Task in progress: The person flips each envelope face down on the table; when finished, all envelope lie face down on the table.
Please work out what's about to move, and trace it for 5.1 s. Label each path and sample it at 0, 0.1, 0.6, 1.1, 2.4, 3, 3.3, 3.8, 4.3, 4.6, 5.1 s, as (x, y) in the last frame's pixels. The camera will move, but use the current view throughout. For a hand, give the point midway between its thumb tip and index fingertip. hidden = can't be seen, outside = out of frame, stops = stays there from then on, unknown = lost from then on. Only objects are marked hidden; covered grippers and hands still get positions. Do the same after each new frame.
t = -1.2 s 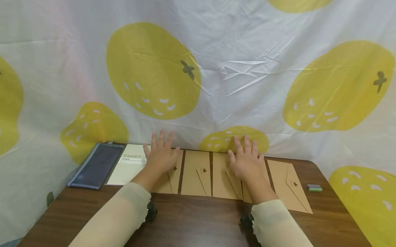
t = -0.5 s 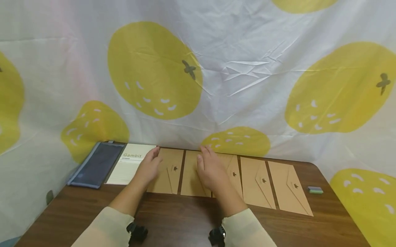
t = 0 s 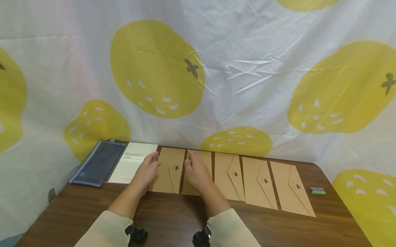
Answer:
left hand: (163, 154) (162, 154) (162, 156) (168, 160) (167, 153) (159, 156) (158, 160) (163, 163) (171, 155) (185, 154) (192, 159)
right hand: (189, 153) (187, 157) (185, 162) (184, 161) (169, 166) (181, 163) (184, 162) (184, 161) (200, 155) (221, 155) (221, 160)

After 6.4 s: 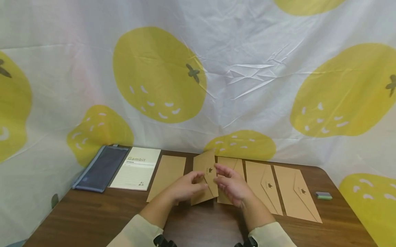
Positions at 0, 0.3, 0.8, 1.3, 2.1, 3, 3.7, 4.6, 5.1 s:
brown paper envelope: (205, 177) (204, 177) (204, 177) (203, 178) (199, 180) stops
left hand: (209, 176) (212, 176) (211, 172) (206, 169) (191, 168) (208, 166) (224, 171) (228, 177) (236, 180)
right hand: (216, 168) (213, 166) (210, 165) (208, 169) (218, 169) (232, 162) (250, 168) (248, 170) (239, 168)

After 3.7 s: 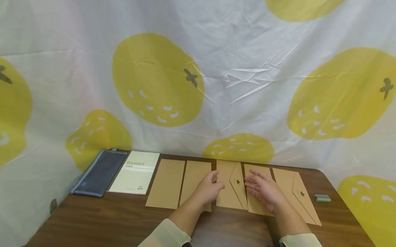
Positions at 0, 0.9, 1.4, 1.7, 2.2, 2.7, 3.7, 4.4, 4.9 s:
left hand: (223, 174) (226, 180) (235, 182) (238, 179) (235, 177) (227, 175) (226, 180) (254, 184) (259, 188)
right hand: (249, 170) (246, 172) (238, 171) (236, 171) (233, 173) (237, 174) (246, 172) (279, 174) (280, 178)

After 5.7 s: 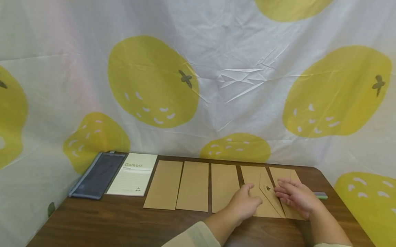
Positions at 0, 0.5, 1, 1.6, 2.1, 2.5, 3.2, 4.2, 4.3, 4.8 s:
left hand: (256, 188) (257, 189) (263, 192) (269, 186) (258, 182) (251, 185) (252, 189) (281, 191) (283, 190) (289, 190)
right hand: (276, 177) (275, 181) (270, 177) (266, 173) (264, 178) (271, 176) (275, 175) (309, 179) (312, 180) (314, 183)

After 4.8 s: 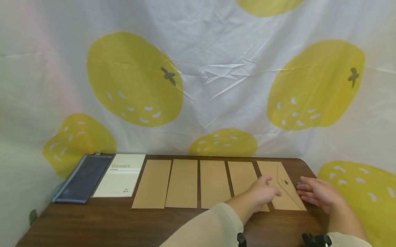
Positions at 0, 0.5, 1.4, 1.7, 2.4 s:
left hand: (275, 182) (275, 183) (285, 179) (282, 177) (269, 179)
right hand: (298, 174) (293, 176) (281, 167) (278, 169) (287, 173)

